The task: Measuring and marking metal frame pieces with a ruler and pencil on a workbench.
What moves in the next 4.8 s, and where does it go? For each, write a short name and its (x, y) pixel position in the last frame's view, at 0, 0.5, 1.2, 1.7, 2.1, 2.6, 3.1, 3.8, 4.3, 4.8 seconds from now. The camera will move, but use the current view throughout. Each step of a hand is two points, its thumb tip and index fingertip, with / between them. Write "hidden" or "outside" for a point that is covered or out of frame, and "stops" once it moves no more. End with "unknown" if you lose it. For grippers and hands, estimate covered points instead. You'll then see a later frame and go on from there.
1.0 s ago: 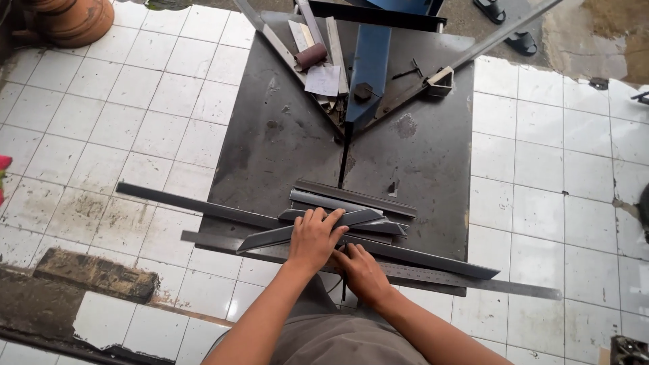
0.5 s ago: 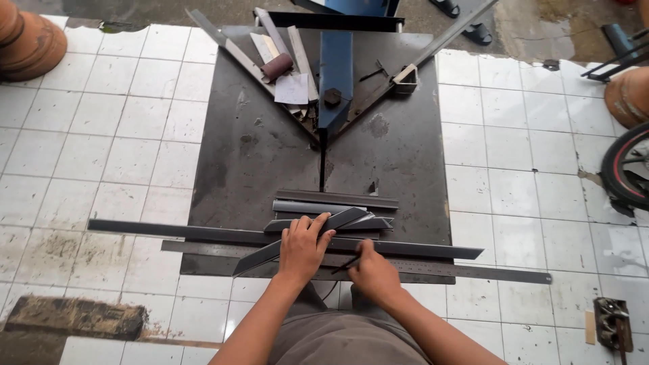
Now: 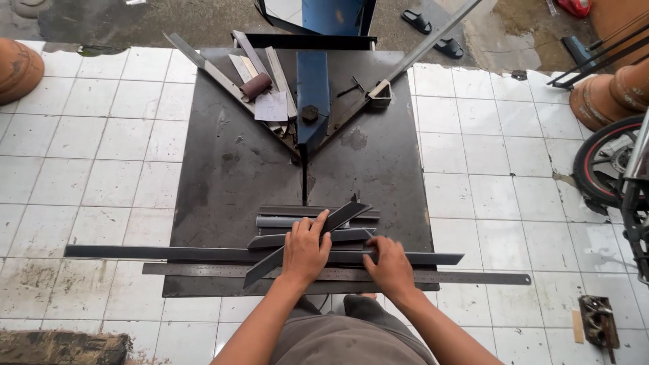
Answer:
short dark mitered frame piece: (307, 244) (291, 238) (355, 176) (367, 173) (356, 149) (343, 131) (337, 145) (334, 138) (334, 136) (336, 116)
left hand: (327, 234)/(327, 215) (308, 224)/(307, 204) (310, 201)/(309, 191) (273, 175)/(271, 173) (276, 157)/(272, 155) (255, 159)/(250, 156) (256, 159)/(250, 158) (257, 160)/(250, 158) (256, 157)/(250, 155) (258, 140)/(252, 138)
right hand: (366, 257)/(369, 246) (333, 237)/(331, 214) (394, 150)/(386, 156) (355, 164)/(359, 181) (348, 151)/(347, 162) (339, 134)/(339, 132) (335, 152)/(345, 151) (322, 152)/(334, 135) (322, 151)/(334, 132) (323, 133)/(334, 114)

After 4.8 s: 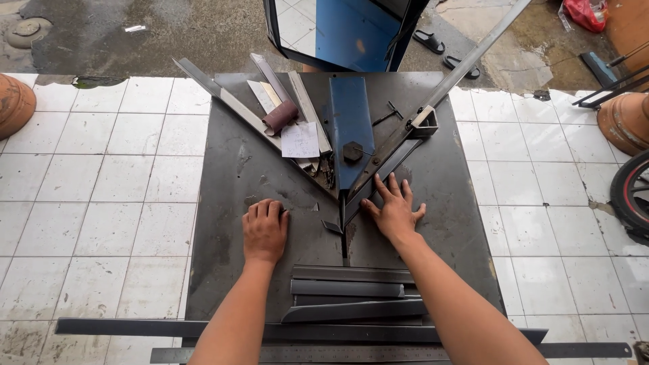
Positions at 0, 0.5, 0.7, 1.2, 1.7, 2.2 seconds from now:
short dark mitered frame piece: (380, 180) (384, 209) (385, 208) (392, 217) (384, 206) (380, 209)
small dark frame offcut: (332, 227) (332, 227) (333, 260) (302, 222) (293, 223) (293, 223)
tiny gray triangular scrap: (314, 207) (314, 207) (314, 207) (311, 229) (306, 223) (306, 223)
left hand: (287, 213)/(279, 210) (300, 242)/(299, 241) (325, 266)/(328, 258) (308, 254)/(310, 235) (301, 249)/(296, 229) (301, 248)/(295, 230)
right hand: (366, 201)/(377, 177) (369, 233)/(379, 207) (374, 237)/(375, 212) (379, 230)/(375, 229) (383, 224)/(390, 202) (370, 230)/(377, 205)

